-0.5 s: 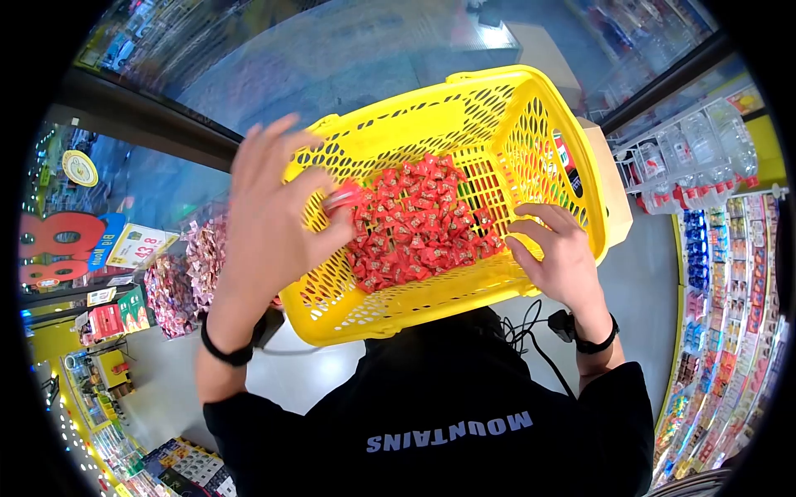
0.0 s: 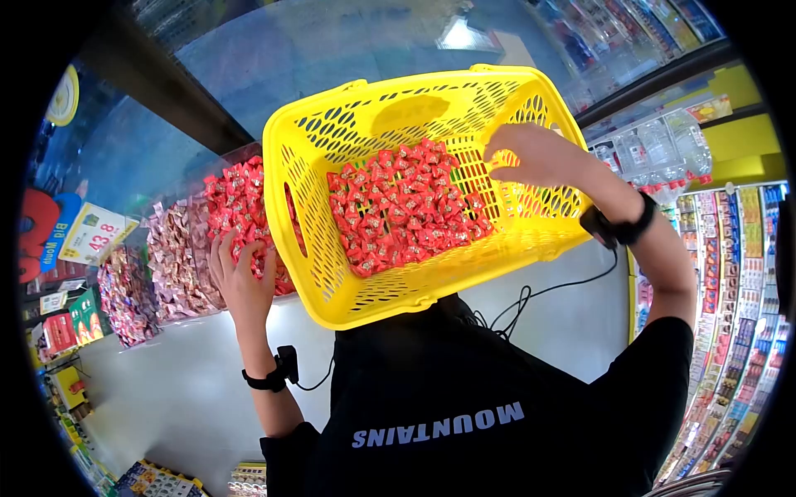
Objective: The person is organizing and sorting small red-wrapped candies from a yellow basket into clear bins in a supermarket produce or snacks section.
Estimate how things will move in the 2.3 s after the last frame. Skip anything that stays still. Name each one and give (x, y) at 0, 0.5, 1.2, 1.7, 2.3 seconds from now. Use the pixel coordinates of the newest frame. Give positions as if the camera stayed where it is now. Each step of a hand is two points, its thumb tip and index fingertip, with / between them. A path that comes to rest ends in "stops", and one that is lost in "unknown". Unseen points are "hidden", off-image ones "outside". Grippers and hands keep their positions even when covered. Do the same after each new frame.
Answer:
small red-wrapped candy: hidden hidden (351, 289) (249, 262) hidden
left hand: (265, 255)/(255, 248) (269, 273)/(261, 262) (352, 293)/(345, 282) (249, 271)/(238, 258) (271, 268)/(257, 251)
right hand: (497, 176)/(492, 158) (477, 207)/(475, 190) (362, 296)/(350, 281) (488, 224)/(478, 210) (491, 216)/(487, 210)

